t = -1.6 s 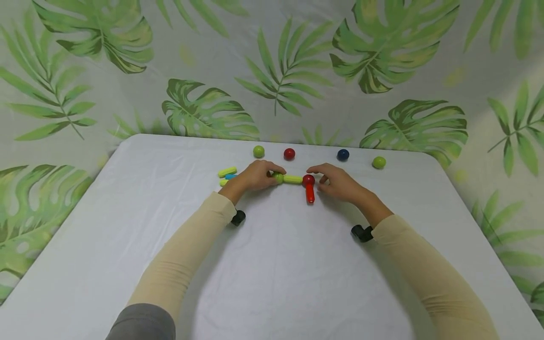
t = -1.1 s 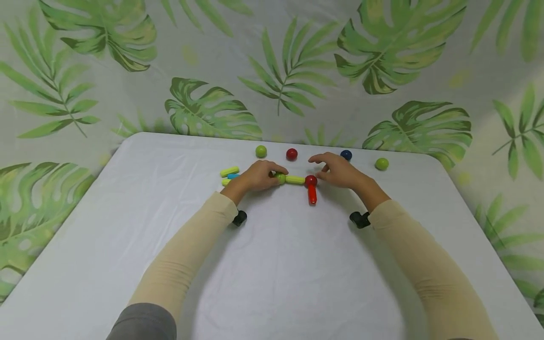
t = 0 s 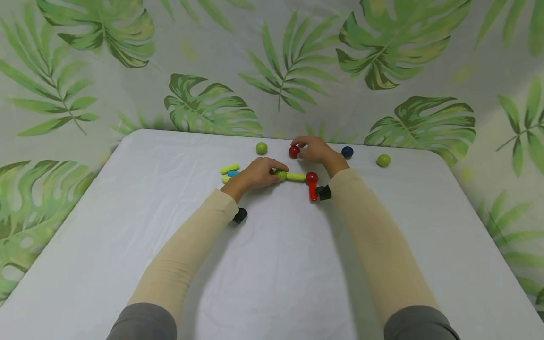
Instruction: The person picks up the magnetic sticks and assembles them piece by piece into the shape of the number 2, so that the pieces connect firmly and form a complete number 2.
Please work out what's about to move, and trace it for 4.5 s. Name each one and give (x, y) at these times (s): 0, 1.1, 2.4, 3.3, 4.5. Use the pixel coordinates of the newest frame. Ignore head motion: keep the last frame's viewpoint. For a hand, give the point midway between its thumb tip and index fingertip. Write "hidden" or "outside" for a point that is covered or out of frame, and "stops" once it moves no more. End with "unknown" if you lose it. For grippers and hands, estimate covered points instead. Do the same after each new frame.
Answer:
red magnetic ball: (294, 152) (325, 153) (336, 208) (320, 206) (316, 206)
right hand: (299, 152) (328, 153) (339, 208) (325, 205) (316, 203)

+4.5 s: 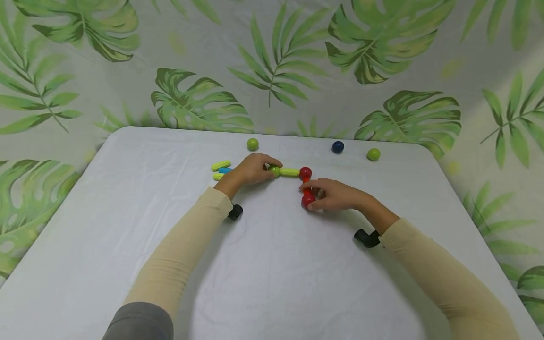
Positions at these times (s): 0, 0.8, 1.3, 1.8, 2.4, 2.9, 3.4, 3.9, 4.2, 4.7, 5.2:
left hand: (281, 171) (282, 171) (283, 170) (282, 168) (278, 167) (276, 165) (235, 166) (223, 175) (223, 176) (227, 180) (227, 183)

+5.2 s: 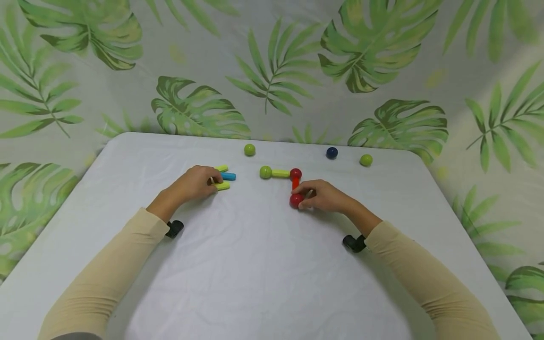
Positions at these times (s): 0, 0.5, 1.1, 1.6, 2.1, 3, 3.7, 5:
yellow-green magnetic stick: (222, 186) (222, 188) (240, 189) (252, 191) (261, 196) (271, 196) (282, 198) (282, 199)
left hand: (224, 187) (226, 189) (243, 189) (256, 192) (265, 196) (275, 195) (285, 198) (285, 198)

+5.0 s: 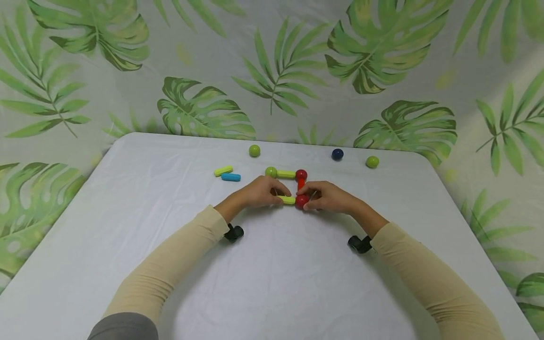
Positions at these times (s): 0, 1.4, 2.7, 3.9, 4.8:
green magnetic ball: (254, 151) (254, 151) (256, 154) (246, 153) (230, 173)
left hand: (290, 199) (245, 148) (260, 152) (255, 153) (239, 175)

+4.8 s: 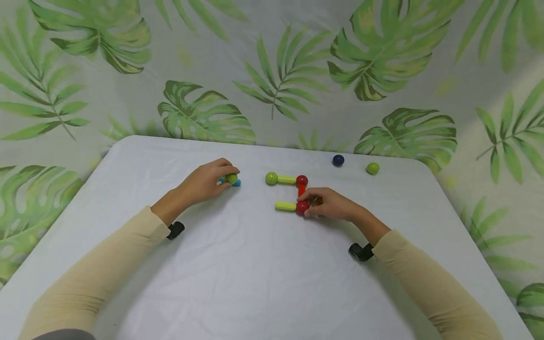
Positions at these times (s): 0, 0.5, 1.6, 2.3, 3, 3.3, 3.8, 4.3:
green magnetic ball: (231, 178) (231, 184) (244, 200) (253, 203) (262, 206) (263, 207) (266, 204) (268, 205)
left hand: (240, 180) (240, 187) (251, 204) (259, 205) (268, 206) (269, 207) (272, 204) (275, 205)

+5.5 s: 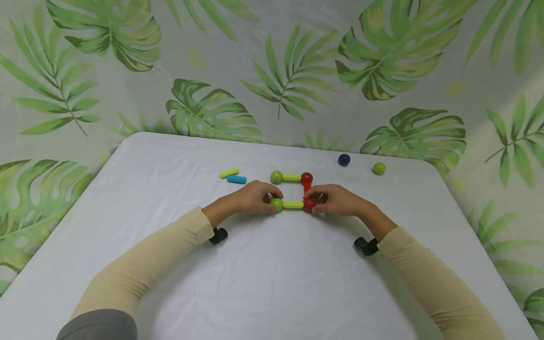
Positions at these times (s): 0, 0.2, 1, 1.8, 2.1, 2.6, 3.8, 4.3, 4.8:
left hand: (283, 204) (282, 203) (281, 202) (282, 200) (281, 200) (282, 200) (217, 198) (211, 196) (225, 168)
right hand: (311, 204) (311, 205) (311, 203) (315, 202) (313, 203) (312, 203) (278, 199) stops

